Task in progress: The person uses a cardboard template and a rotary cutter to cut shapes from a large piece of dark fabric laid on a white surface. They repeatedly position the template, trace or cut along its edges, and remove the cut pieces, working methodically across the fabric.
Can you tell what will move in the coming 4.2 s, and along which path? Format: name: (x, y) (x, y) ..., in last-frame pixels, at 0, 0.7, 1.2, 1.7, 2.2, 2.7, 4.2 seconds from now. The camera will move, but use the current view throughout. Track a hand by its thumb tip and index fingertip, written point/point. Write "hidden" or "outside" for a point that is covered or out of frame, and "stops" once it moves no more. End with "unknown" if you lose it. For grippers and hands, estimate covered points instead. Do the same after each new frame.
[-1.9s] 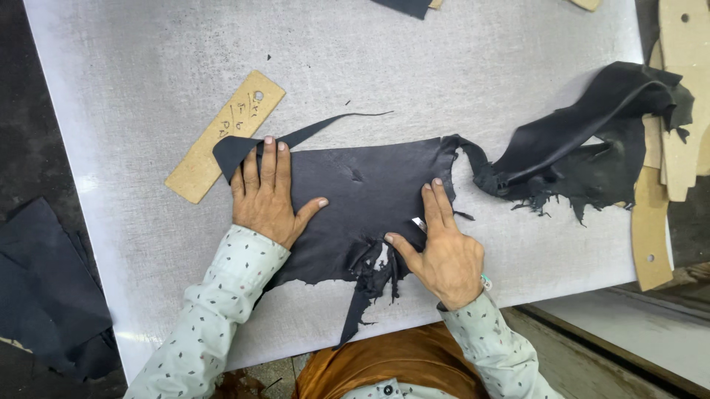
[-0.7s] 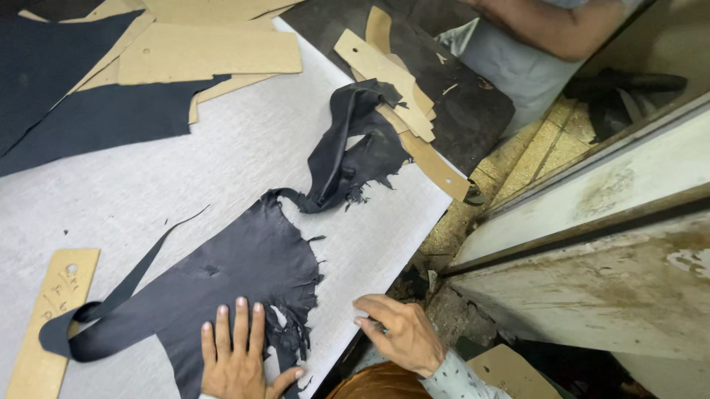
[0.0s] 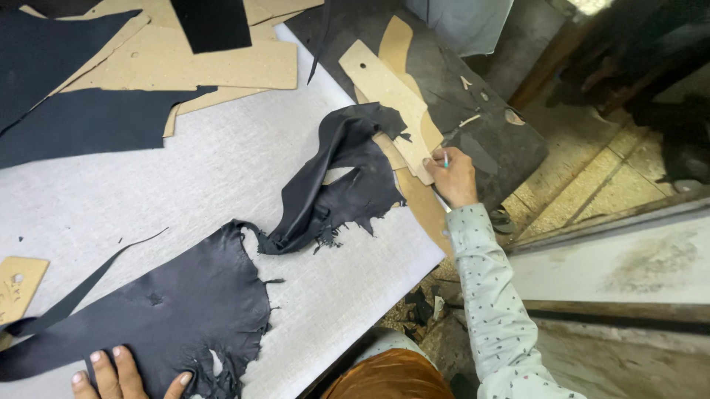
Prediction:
teal utility knife: (446, 161) (437, 286) (442, 314) (443, 318) (408, 317) (329, 335) (307, 327)
large ragged dark leather piece: (183, 310) (148, 330) stops
curved cardboard template marked MID: (394, 105) (404, 163) (383, 302) (362, 343) (293, 329) (192, 319) (175, 331)
small tapered cardboard template: hidden (404, 212) (359, 361) outside outside outside outside
left hand: (191, 364)/(122, 340) (358, 327)/(322, 288) (327, 394)/(333, 370) outside outside (83, 367)/(93, 341) (86, 382)/(88, 350)
right hand: (427, 160)/(436, 155) (419, 257)/(417, 248) (430, 280)/(422, 280) (423, 286)/(414, 282) (387, 287)/(383, 278) (295, 301)/(306, 292) (291, 320)/(285, 301)

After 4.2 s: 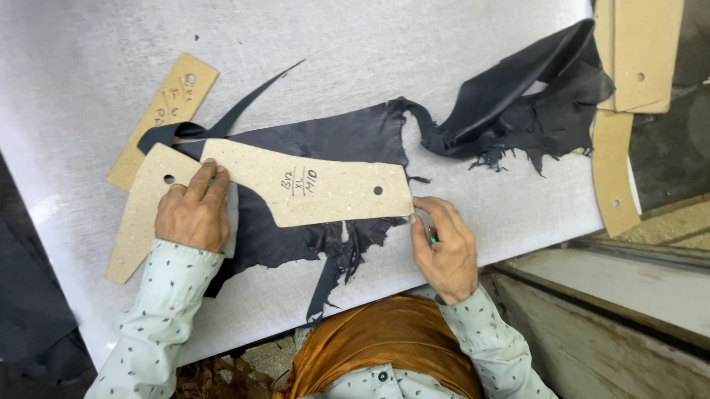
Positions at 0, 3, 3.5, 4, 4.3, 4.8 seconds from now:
teal utility knife: (433, 235) hidden (633, 149) (407, 142) (426, 210) (417, 198)
large ragged dark leather piece: (338, 142) (320, 167) (320, 172) (307, 138) stops
curved cardboard template marked MID: (308, 186) (531, 81) stops
wide rectangular cardboard template: (646, 53) hidden (578, 15) (309, 187) stops
left hand: (217, 198)/(223, 172) (321, 206)/(254, 168) (336, 280)/(310, 243) (274, 221)/(257, 193) (275, 225)/(266, 208) (278, 242)/(268, 229)

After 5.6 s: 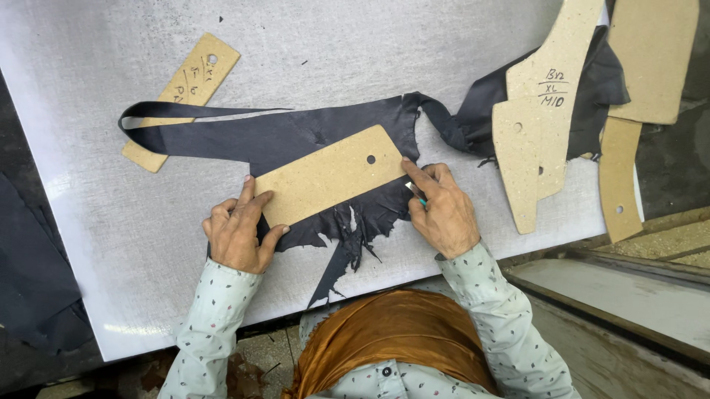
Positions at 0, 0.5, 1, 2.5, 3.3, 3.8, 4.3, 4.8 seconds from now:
teal utility knife: (419, 197) (419, 196) (426, 205) (474, 169) (394, 136) (454, 191) (339, 151) (492, 103)
left hand: (286, 231)/(267, 195) (287, 231)/(258, 185) (283, 234)/(265, 198) (283, 221)/(346, 176) (350, 221)/(377, 158) (360, 200)/(374, 151) (410, 263)/(375, 199) (402, 270)/(369, 190)
right hand: (417, 202)/(407, 163) (418, 201)/(411, 159) (424, 209)/(414, 170) (413, 190)/(402, 182) (404, 153)/(398, 130) (449, 196)/(444, 180) (295, 188)/(271, 174) (435, 126)/(412, 117)

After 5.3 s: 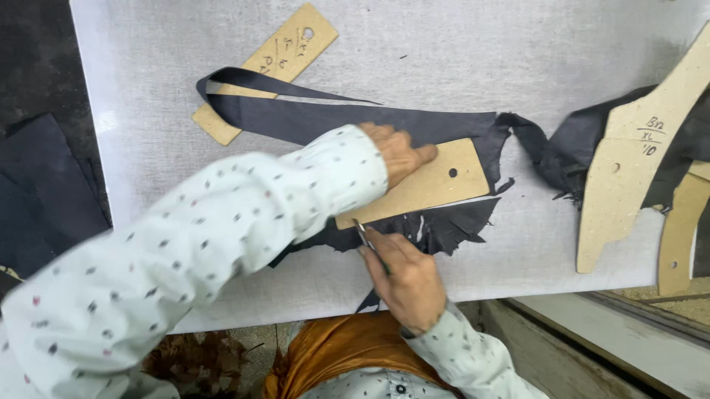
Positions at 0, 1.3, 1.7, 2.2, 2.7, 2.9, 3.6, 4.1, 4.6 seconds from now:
teal utility knife: (372, 246) (497, 279) (490, 193) (482, 174) (504, 142) (510, 132) (538, 190) (654, 201) (649, 197)
large ragged dark leather piece: (399, 124) (399, 124) (399, 124) (403, 126) (398, 126) (397, 128) (478, 121) (524, 107) (478, 112)
wide rectangular cardboard template: (410, 183) (369, 233) (217, 234) stops
rectangular dark leather panel: hidden (400, 174) (400, 174) (358, 189) (130, 156) (111, 164) stops
left hand: (393, 169)/(411, 132) (332, 270)/(343, 217) (308, 223)/(267, 193) (296, 200)/(285, 210) (87, 137)/(23, 91) (228, 123)/(239, 101) (302, 146)/(304, 111) (460, 192)/(455, 112) (395, 170)/(374, 95)
right hand: (372, 247)/(376, 230) (477, 265)/(491, 241) (477, 188)/(487, 165) (469, 169)/(480, 142) (490, 137)/(509, 112) (491, 126)/(511, 113) (546, 169)/(583, 146) (637, 204)/(659, 183) (625, 194)/(655, 177)

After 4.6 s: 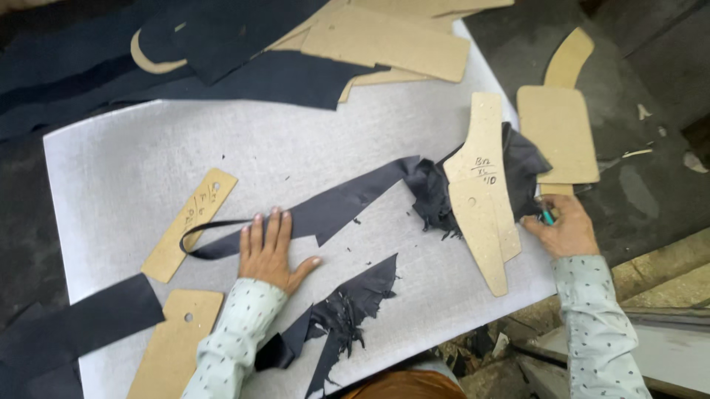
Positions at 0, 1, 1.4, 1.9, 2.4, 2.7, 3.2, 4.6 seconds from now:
teal utility knife: (545, 214) (615, 245) (366, 208) (402, 264) (401, 258) (363, 236) (349, 229) (367, 201)
large ragged dark leather piece: (349, 202) (379, 186) stops
narrow plain cardboard template: hidden (509, 177) (291, 219) (300, 223) (305, 219) (302, 216) (323, 211) (310, 217)
left hand: (325, 260)/(290, 210) (179, 249)/(173, 236) (262, 261)/(253, 236) (268, 264)/(260, 246) (274, 260)/(268, 244) (269, 258)/(266, 237) (321, 251)/(336, 222) (369, 288)/(342, 224)
right hand: (525, 218)/(542, 197) (572, 203)/(589, 187) (352, 204)/(359, 194) (391, 264)/(396, 244) (394, 259)/(397, 244) (360, 250)/(352, 237) (307, 257)/(294, 252) (370, 212)/(373, 198)

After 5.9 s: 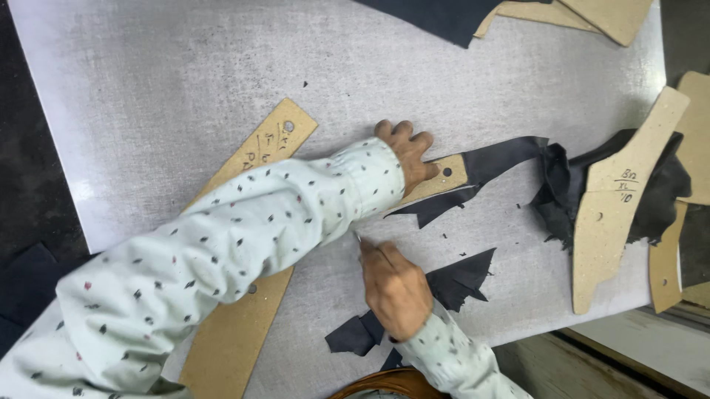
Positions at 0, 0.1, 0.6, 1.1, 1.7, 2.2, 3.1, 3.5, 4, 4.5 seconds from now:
teal utility knife: (362, 242) (405, 260) (444, 245) (439, 245) (331, 321) (338, 288) (334, 259) (332, 247) (240, 236) (292, 251)
large ragged dark leather piece: (499, 157) (499, 157) (499, 157) (499, 157) (499, 157) (499, 157) (510, 185) (491, 221) stops
narrow plain cardboard template: (427, 182) (438, 178) (406, 238) (383, 250) stops
rectangular dark leather panel: (129, 270) (129, 270) (129, 270) (129, 270) (129, 270) (129, 270) (129, 270) (129, 270) (143, 261) (166, 352)
narrow dark leather strip: hidden hidden (401, 170) (332, 261) (306, 353) (282, 348) (331, 255) (354, 212) (367, 241) (367, 241)
thin pointed dark leather offcut: hidden hidden (241, 206) (246, 228) (247, 290) (263, 290) outside hidden hidden hidden
left hand: (399, 188)/(432, 174) (397, 205)/(425, 179) (384, 187)/(363, 159) (338, 271)/(335, 248) (260, 398)/(269, 365) outside/(236, 391) outside (160, 321)/(137, 307) (110, 264)/(88, 223) (173, 343)/(170, 334)
right hand: (375, 257)/(368, 242) (405, 267)/(404, 250) (422, 248)/(442, 224) (404, 253)/(410, 225) (331, 341)/(300, 326) (310, 305)/(309, 299) (486, 205)/(492, 192) (319, 235)/(322, 215) (227, 247)/(238, 229) (255, 264)/(263, 221)

